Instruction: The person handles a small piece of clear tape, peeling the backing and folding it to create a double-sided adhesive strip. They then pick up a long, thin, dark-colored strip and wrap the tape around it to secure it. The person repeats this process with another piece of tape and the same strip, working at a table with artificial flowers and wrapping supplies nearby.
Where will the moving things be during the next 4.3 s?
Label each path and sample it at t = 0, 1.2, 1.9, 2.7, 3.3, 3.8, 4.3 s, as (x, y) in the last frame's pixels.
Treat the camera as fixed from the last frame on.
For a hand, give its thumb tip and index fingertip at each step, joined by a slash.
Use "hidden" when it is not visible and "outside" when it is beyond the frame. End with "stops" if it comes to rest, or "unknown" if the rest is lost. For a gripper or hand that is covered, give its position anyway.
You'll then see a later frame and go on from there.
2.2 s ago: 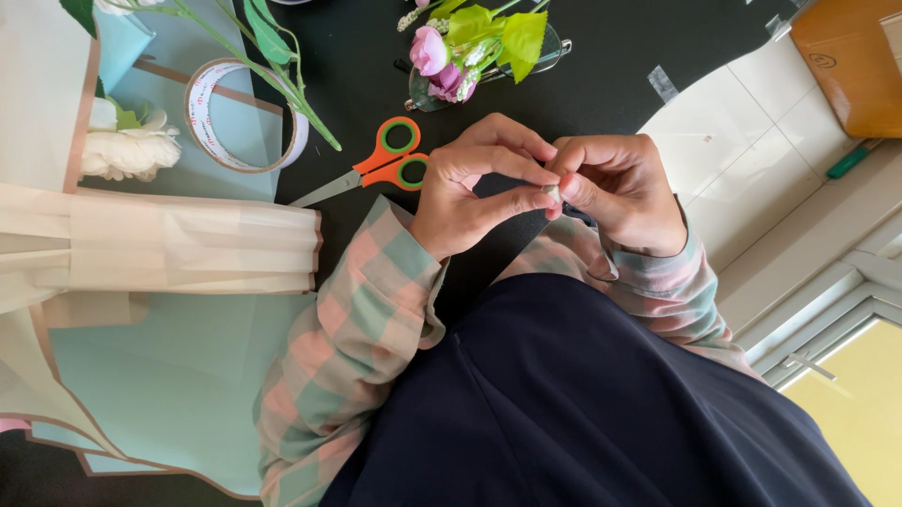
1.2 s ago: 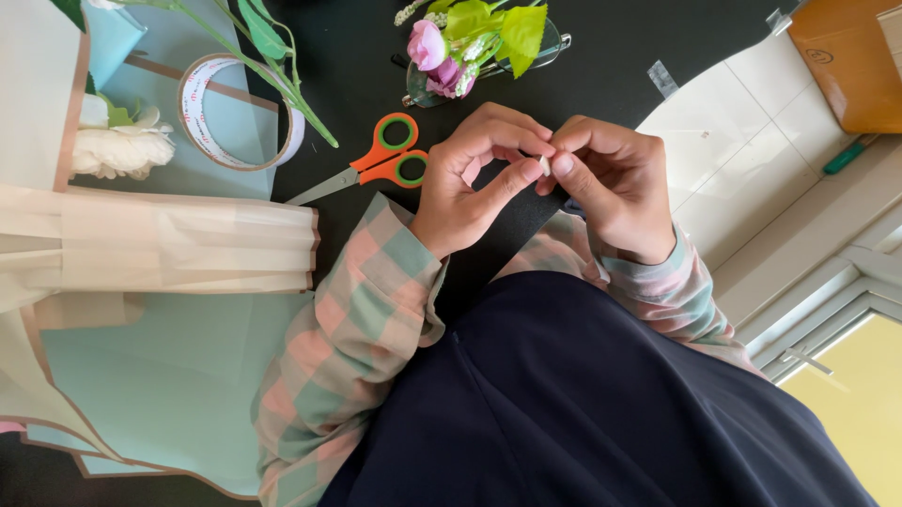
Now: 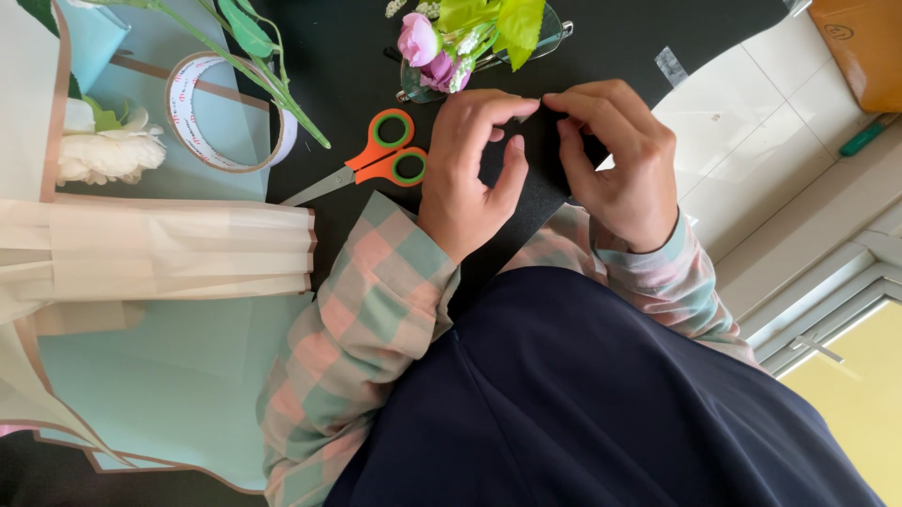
small folded beige tape piece: (540, 101) (567, 105) stops
left hand: (518, 133)/(534, 108) (597, 111)/(616, 100) (621, 118)/(619, 99) (608, 112)/(606, 81) (606, 114)/(605, 84) (600, 107)/(607, 86) (597, 104)/(602, 86)
right hand: (573, 115)/(549, 101) (851, 31)/(830, 4) (793, 14)/(789, 13) outside outside outside/(838, 5) (862, 26)/(864, 34)

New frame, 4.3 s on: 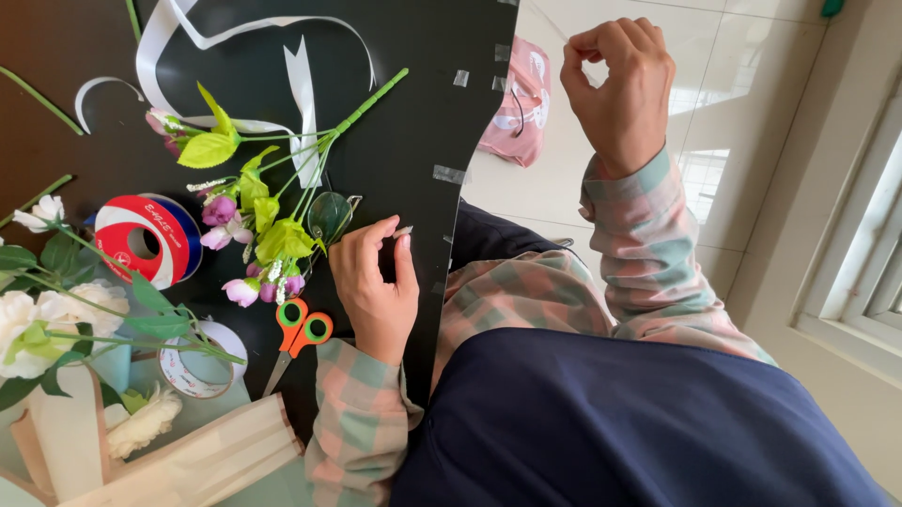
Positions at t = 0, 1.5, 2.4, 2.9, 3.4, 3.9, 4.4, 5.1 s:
long clear tape strip: (548, 23) (369, 352) (328, 333) (333, 336) (335, 410) (427, 407) (387, 395) (393, 415)
left hand: (399, 234)/(395, 221) (346, 357)/(350, 328) (329, 334)/(319, 312) (320, 328)/(321, 302) (331, 410)/(325, 399) (418, 432)/(417, 416) (350, 409)/(330, 398) (360, 458)/(361, 420)
right hand: (583, 47)/(583, 56) (384, 354)/(389, 340) (354, 347)/(356, 344) (367, 361)/(364, 346) (418, 393)/(432, 376) (449, 422)/(451, 405) (441, 402)/(434, 401) (427, 414)/(423, 391)

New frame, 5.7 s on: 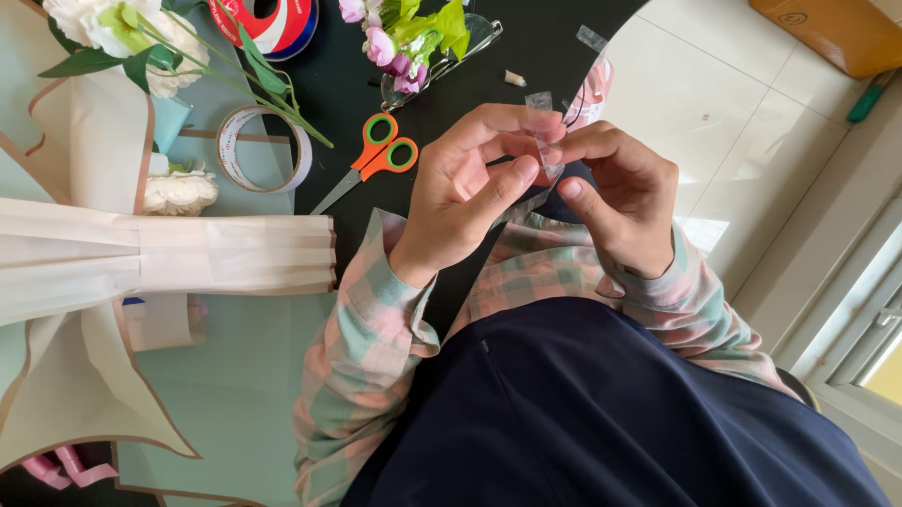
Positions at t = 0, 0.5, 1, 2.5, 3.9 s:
long clear tape strip: (548, 158) (550, 157) (543, 162) (601, 86) (598, 87)
left hand: (535, 165)/(550, 125) (543, 154)/(553, 132) (533, 138)/(532, 126) (576, 60)/(574, 69) (573, 54)/(567, 63)
right hand: (564, 185)/(555, 159) (560, 181)/(564, 181) (556, 184)/(559, 187) (615, 107)/(620, 112) (611, 95)/(617, 103)

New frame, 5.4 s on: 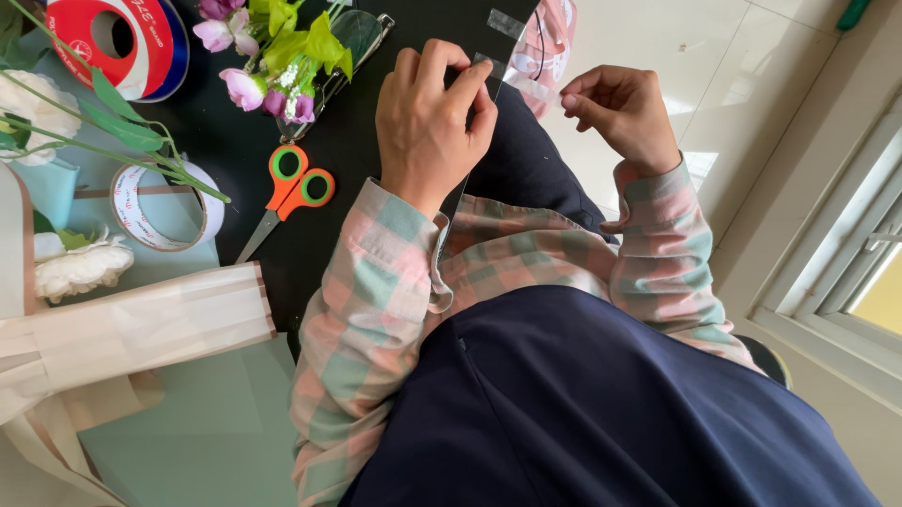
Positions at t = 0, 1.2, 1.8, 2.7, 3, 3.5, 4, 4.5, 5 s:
long clear tape strip: (524, 83) (494, 72) (495, 72) (488, 72) stops
left hand: (472, 81)/(486, 70) (465, 82)/(479, 65) (471, 85)/(480, 59) (486, 86)/(483, 89) (491, 90)/(488, 87) (474, 85)/(471, 71) (480, 88)/(476, 72) (479, 87)/(476, 68) (447, 89)/(457, 59)
right hand: (560, 99)/(565, 99) (531, 107)/(495, 72) (533, 93)/(510, 60) (525, 123)/(507, 78) (529, 120)/(511, 76) (511, 120)/(486, 69) (508, 134)/(491, 73) (519, 117)/(499, 83) (522, 117)/(498, 78)

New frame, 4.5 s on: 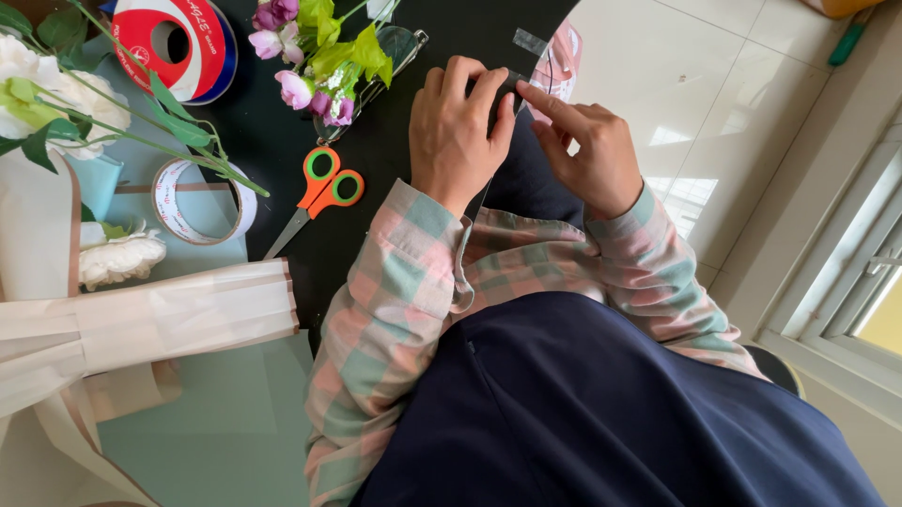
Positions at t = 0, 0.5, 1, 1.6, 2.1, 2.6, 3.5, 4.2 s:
small folded beige tape piece: hidden hidden (454, 98) (451, 109) (389, 162) (382, 156) (382, 157) (388, 163)
left hand: (505, 92)/(503, 74) (477, 92)/(488, 64) (446, 109)/(449, 60) (440, 119)/(440, 81) (379, 168)/(381, 156) (372, 161)/(361, 138) (374, 163)/(373, 151) (371, 162)/(380, 175)
right hand: (539, 122)/(523, 88) (542, 123)/(523, 84) (478, 112)/(474, 95) (454, 112)/(452, 102) (392, 163)/(388, 159) (395, 156)/(390, 150) (392, 159)/(388, 156) (389, 169)/(390, 164)

